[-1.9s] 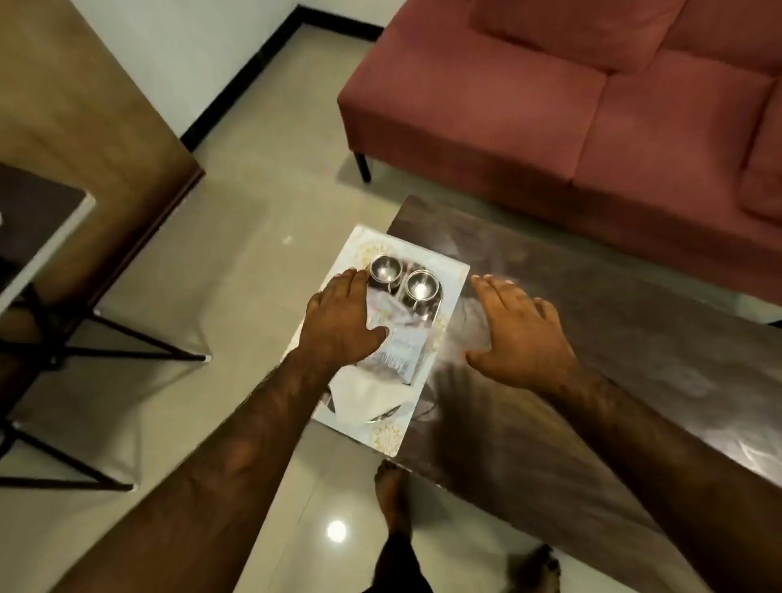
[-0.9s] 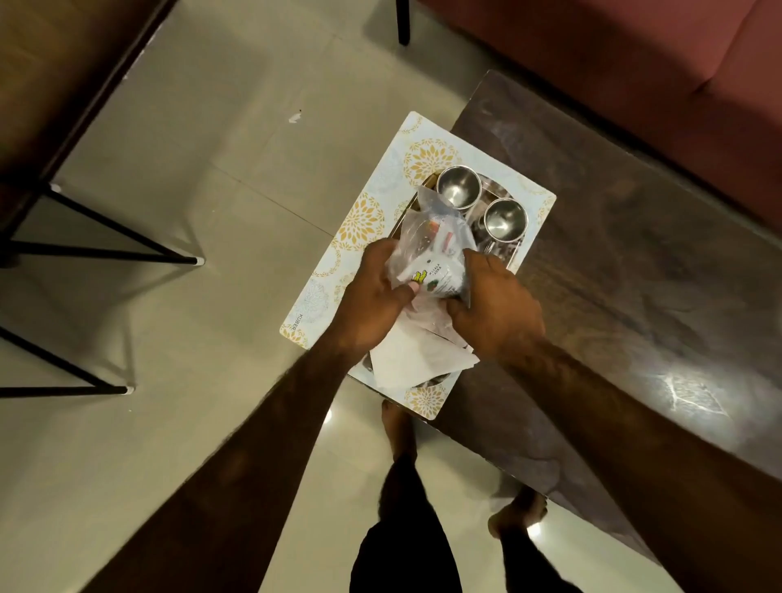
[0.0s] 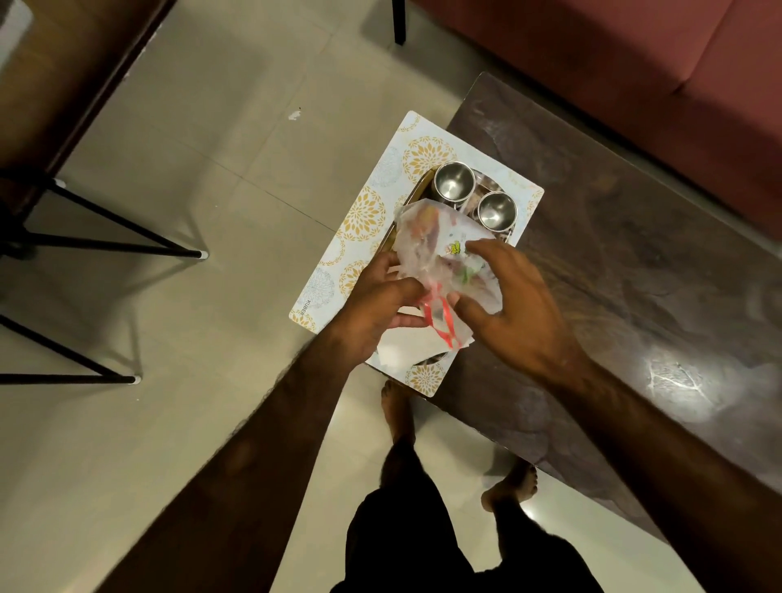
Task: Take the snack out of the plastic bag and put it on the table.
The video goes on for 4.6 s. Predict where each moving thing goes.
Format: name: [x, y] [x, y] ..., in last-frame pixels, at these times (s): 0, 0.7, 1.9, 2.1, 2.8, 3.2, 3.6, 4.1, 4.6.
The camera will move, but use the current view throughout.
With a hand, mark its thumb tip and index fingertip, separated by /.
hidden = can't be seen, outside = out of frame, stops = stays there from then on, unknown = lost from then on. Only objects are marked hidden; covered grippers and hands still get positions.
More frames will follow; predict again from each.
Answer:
clear plastic bag with red drawstring: [445, 262] [460, 275] [468, 251] [504, 253] [468, 273] [453, 282] [493, 291] [479, 263] [465, 261]
pink Tedhe Medhe snack packet: hidden hidden [471, 249] [452, 244] [448, 253] [457, 267] [565, 227] [575, 283] [526, 288]
orange Kurkure snack packet: hidden hidden [445, 254] [443, 261] [430, 283] [448, 280] [466, 276] [460, 269] [459, 265]
left hand: [431, 284]/[423, 262] [470, 274]/[452, 255] [460, 312]/[426, 211] [459, 324]/[426, 215] [437, 326]/[412, 227] [428, 317]/[407, 220] [441, 299]/[435, 209] [432, 295]/[416, 209] [418, 302]/[405, 211]
right hand: [452, 296]/[468, 247] [493, 285]/[479, 274] [513, 241]/[507, 208] [450, 271]/[463, 244] [448, 274]/[469, 232] [465, 289]/[464, 247] [549, 269]/[568, 209] [573, 293]/[573, 274] [527, 294]/[527, 287]

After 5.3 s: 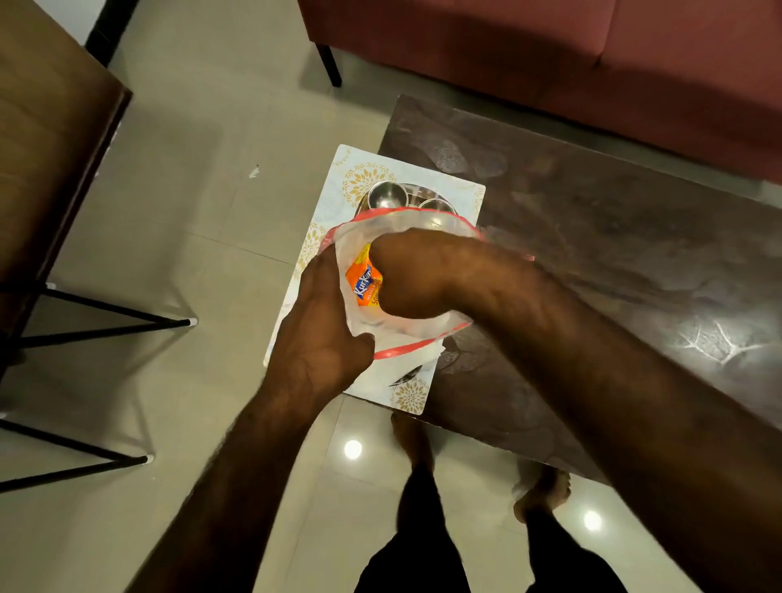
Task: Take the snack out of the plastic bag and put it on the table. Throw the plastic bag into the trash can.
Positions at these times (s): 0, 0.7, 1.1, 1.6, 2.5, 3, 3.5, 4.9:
clear plastic bag with red drawstring: [401, 287] [402, 315] [367, 302] [391, 284] [395, 285] [426, 287] [476, 340] outside
orange Kurkure snack packet: [365, 279] [369, 272] [364, 275] [513, 220] [469, 351] stops
left hand: [375, 334]/[341, 241] [362, 356]/[335, 260] [347, 330]/[314, 239] [346, 320]/[326, 241] [350, 332]/[324, 246] [375, 302]/[352, 233] [480, 319]/[453, 253] outside
right hand: [375, 279]/[358, 272] [359, 289]/[380, 268] [385, 302]/[385, 261] [502, 236]/[505, 204] [474, 354]/[477, 346] [433, 354]/[467, 263] [477, 388]/[448, 349] outside

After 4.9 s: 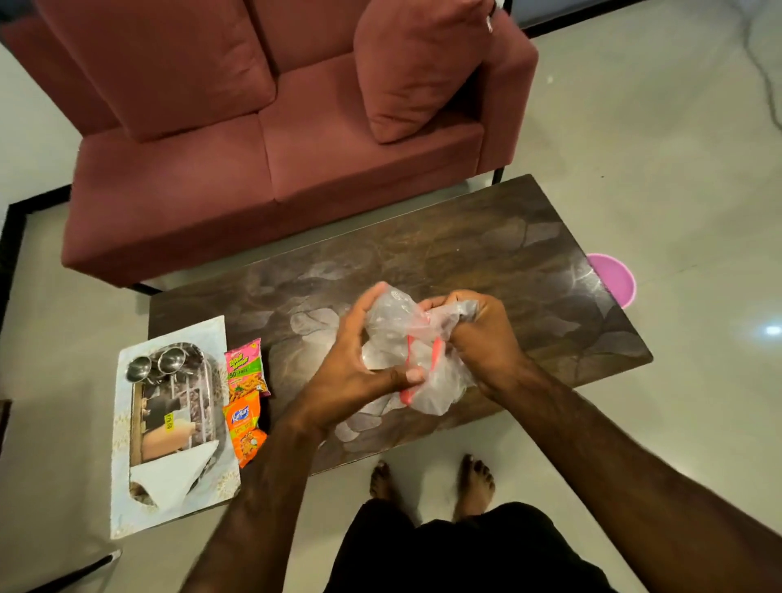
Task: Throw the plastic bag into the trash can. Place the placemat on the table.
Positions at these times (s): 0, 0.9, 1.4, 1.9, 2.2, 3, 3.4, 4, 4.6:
clear plastic bag with red drawstring: [415, 348] [405, 315] [500, 261] [643, 220] [655, 228] [630, 248] [642, 228] hidden hidden
left hand: [428, 380]/[395, 293] [403, 327]/[400, 308] [497, 260]/[487, 248] [625, 237]/[619, 221] [645, 244]/[641, 245] [619, 256]/[614, 251] [620, 249]/[620, 236] [466, 285]/[462, 275] [277, 383]/[277, 369]
right hand: [429, 330]/[429, 324] [433, 307]/[425, 297] [521, 277]/[505, 255] [631, 235]/[643, 205] [649, 263]/[661, 220] [639, 276]/[648, 256] [638, 261]/[653, 229] [495, 274]/[486, 255] [306, 366]/[294, 357]

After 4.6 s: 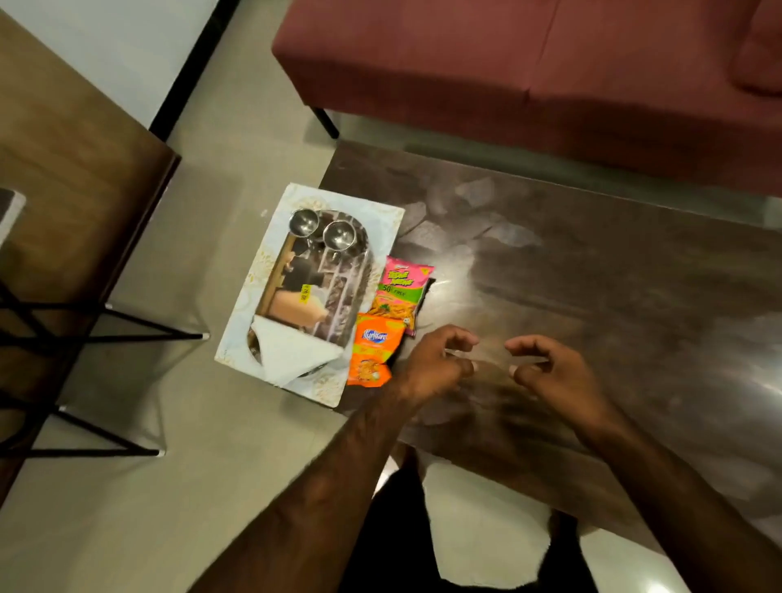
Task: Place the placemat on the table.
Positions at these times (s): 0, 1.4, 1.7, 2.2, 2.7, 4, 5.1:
pink Tedhe Medhe snack packet: [401, 292] [401, 292] [401, 292] [403, 292] [391, 294] [342, 302] [355, 304]
orange Kurkure snack packet: [374, 350] [369, 321] [338, 312] [304, 289] [311, 289] [301, 287] [308, 285]
white placemat with gold floral pattern: [312, 293] [312, 293] [312, 293] [312, 293] [312, 293] [331, 285] [211, 250]
printed serving tray: [314, 293] [314, 293] [314, 293] [314, 293] [314, 293] [318, 289] [336, 296]
white folded paper napkins: [290, 352] [290, 352] [290, 352] [290, 352] [290, 352] [290, 352] [318, 359]
left hand: [461, 366]/[465, 343] [344, 319]/[348, 310] [316, 307]/[323, 303] [287, 282]/[283, 276] [283, 284]/[277, 276] [264, 284]/[251, 277] [150, 236]/[141, 225]
right hand: [507, 371]/[498, 348] [351, 330]/[365, 315] [342, 321]/[358, 310] [400, 294]/[425, 293] [386, 299]/[398, 290] [352, 311]/[348, 302] [373, 312]/[367, 309]

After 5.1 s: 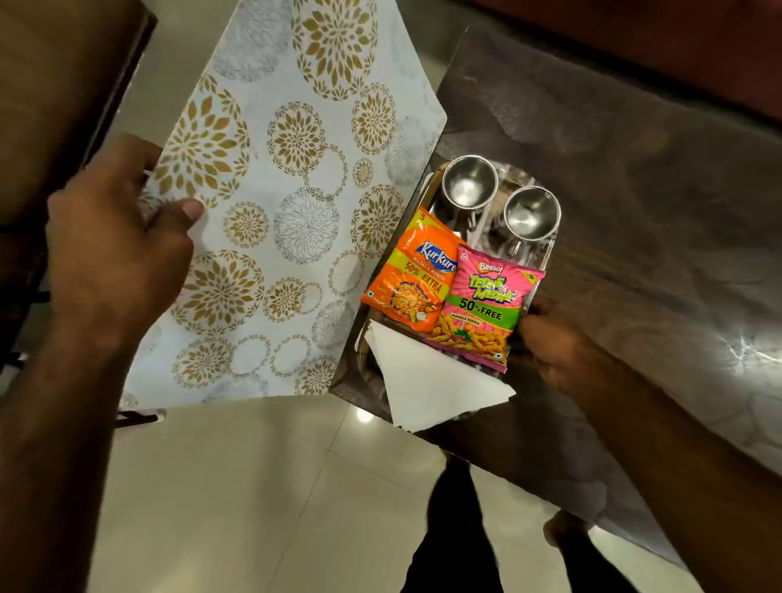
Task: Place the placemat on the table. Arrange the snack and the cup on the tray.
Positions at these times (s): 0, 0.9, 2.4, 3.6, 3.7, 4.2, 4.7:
white placemat with gold floral pattern: [293, 214] [261, 182] outside outside outside stops
right hand: [507, 319]/[493, 311] outside outside outside outside outside [645, 356]/[631, 324]

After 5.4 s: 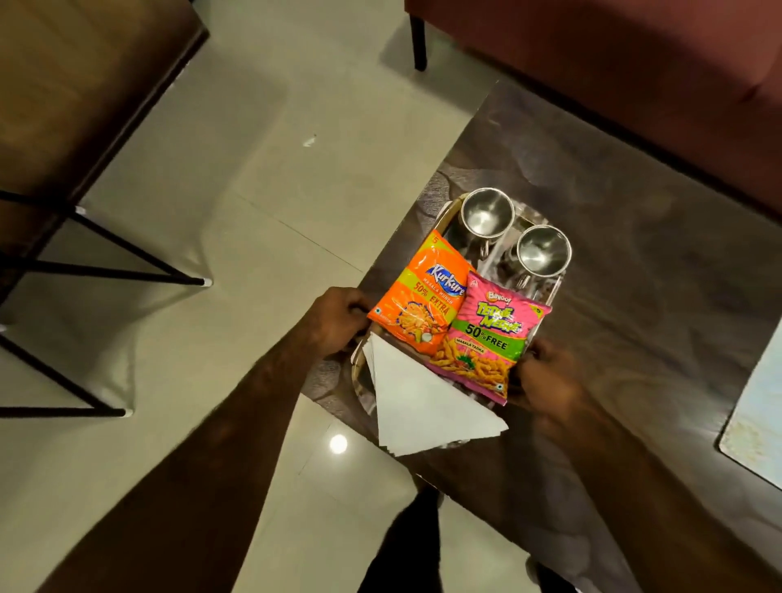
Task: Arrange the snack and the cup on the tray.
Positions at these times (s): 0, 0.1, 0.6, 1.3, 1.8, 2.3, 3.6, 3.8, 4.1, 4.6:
pink Tedhe Medhe snack packet: [490, 336] [490, 336] [583, 390] [580, 419] [567, 411] [576, 413] [474, 302] stops
orange Kurkure snack packet: [424, 293] [424, 293] [501, 340] [521, 374] [521, 368] [524, 370] [414, 275] stops
printed serving tray: [457, 322] [458, 322] [546, 369] [555, 401] [553, 389] stops
white folded paper napkins: [422, 406] [422, 406] [506, 469] [513, 485] [502, 477] [502, 477] [502, 477] [502, 477] [499, 486] [399, 380]
left hand: [362, 318]/[374, 317] [360, 317]/[374, 317] [362, 322]/[367, 317] [350, 315]/[346, 289] [484, 354]/[493, 341] [509, 358]/[495, 338] [432, 358]/[449, 357] [469, 463]/[479, 454] [495, 469]/[480, 405] [390, 371]/[378, 347]
right hand: [518, 365]/[499, 352] [519, 363]/[500, 350] [608, 428]/[587, 403] [610, 446]/[588, 430] [603, 449]/[585, 429] [595, 416]/[595, 411] [509, 451]/[512, 423] [499, 480]/[503, 442] [498, 480]/[493, 457] [508, 430]/[504, 402]

